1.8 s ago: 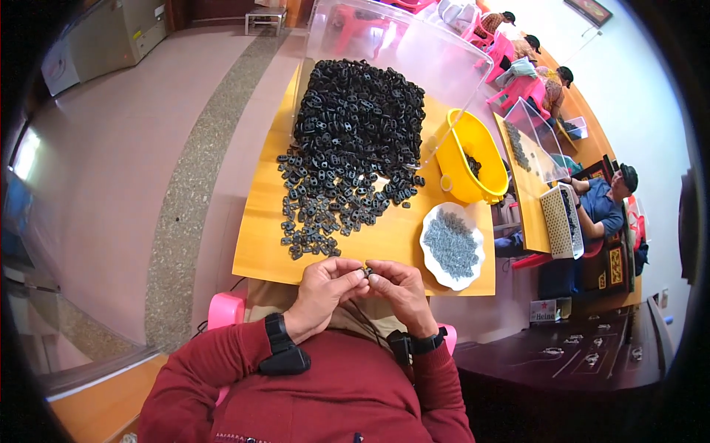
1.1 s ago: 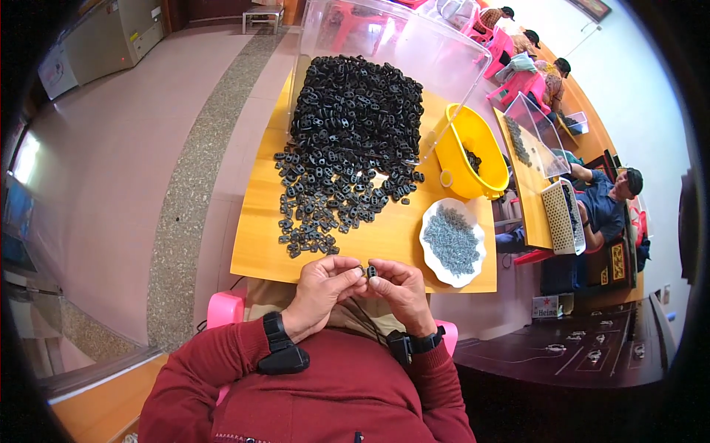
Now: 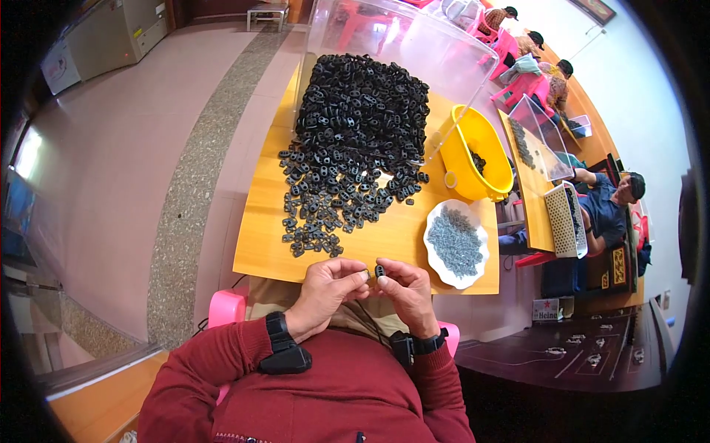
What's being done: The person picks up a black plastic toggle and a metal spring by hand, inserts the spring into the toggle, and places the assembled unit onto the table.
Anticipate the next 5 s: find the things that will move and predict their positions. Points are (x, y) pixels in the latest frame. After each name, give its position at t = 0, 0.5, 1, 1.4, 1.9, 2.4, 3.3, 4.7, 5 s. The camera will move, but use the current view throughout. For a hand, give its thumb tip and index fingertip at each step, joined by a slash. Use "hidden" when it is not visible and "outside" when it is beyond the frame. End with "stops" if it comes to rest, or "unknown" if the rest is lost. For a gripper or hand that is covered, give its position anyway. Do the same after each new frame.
left hand: (363, 274)/(364, 269) (363, 274)/(364, 269) (363, 274)/(364, 269) (362, 275)/(364, 270) (360, 272)/(362, 267) (357, 267)/(358, 261) (351, 263)/(352, 257) (359, 270)/(358, 265) (360, 270)/(360, 265)

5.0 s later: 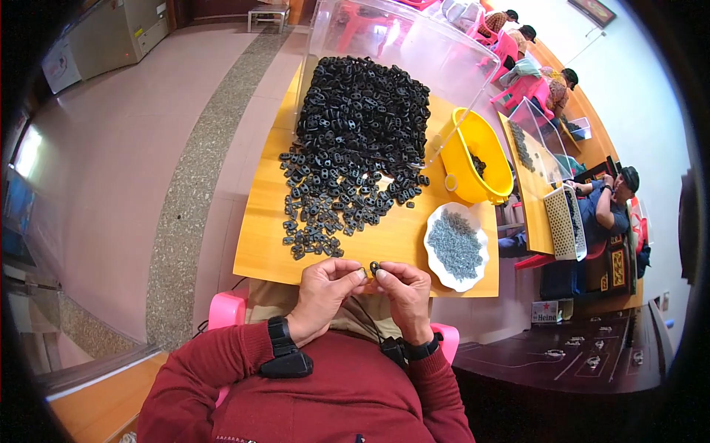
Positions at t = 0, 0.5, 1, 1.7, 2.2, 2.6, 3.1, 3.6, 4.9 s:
black plastic toggle: (375, 267) (374, 268) (373, 269) (370, 271) (371, 271) (371, 271) (372, 273) (372, 273) (411, 251)

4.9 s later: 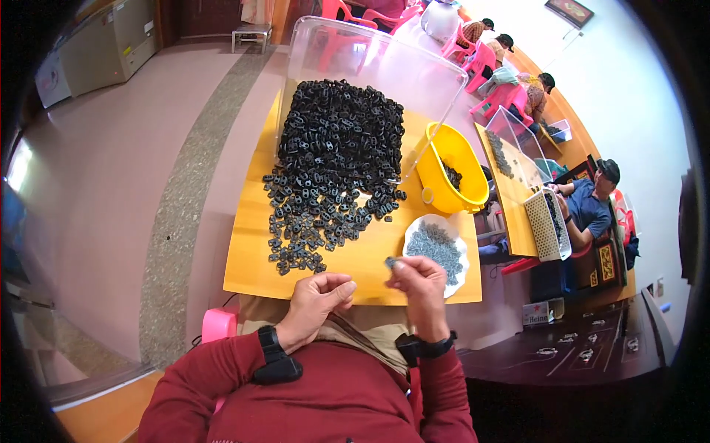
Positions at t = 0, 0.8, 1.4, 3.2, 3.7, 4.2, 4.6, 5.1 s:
small black toggle plunger: hidden (352, 244) hidden hidden hidden hidden hidden (355, 292)
small metal spring: hidden hidden hidden hidden hidden hidden (382, 283) (359, 293)
right hand: (402, 263)/(398, 261) (358, 253)/(357, 244) (350, 261)/(354, 258) (431, 265)/(431, 268) (435, 262)/(437, 268) (435, 264)/(438, 266) (387, 286)/(388, 287) (365, 296)/(368, 294)

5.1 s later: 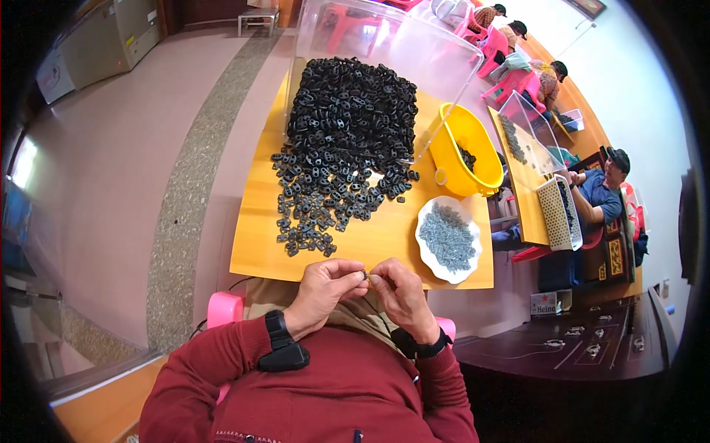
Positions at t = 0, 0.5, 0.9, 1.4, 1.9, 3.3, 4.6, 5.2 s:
small black toggle plunger: (365, 275) (364, 275) (365, 276) (366, 280) (364, 274) (356, 264) stops
black plastic toggle: hidden hidden hidden hidden hidden (353, 212) (367, 261) (364, 264)
left hand: (359, 273)/(362, 268) (360, 276)/(363, 271) (360, 276)/(364, 272) (362, 279)/(365, 274) (359, 274)/(362, 269) (352, 265)/(352, 260) stops
right hand: (376, 279)/(379, 277) (376, 280)/(380, 277) (376, 281)/(380, 278) (375, 283)/(378, 280) (373, 276)/(372, 273) (358, 219)/(358, 207) (369, 267)/(367, 253) (363, 272)/(362, 259)

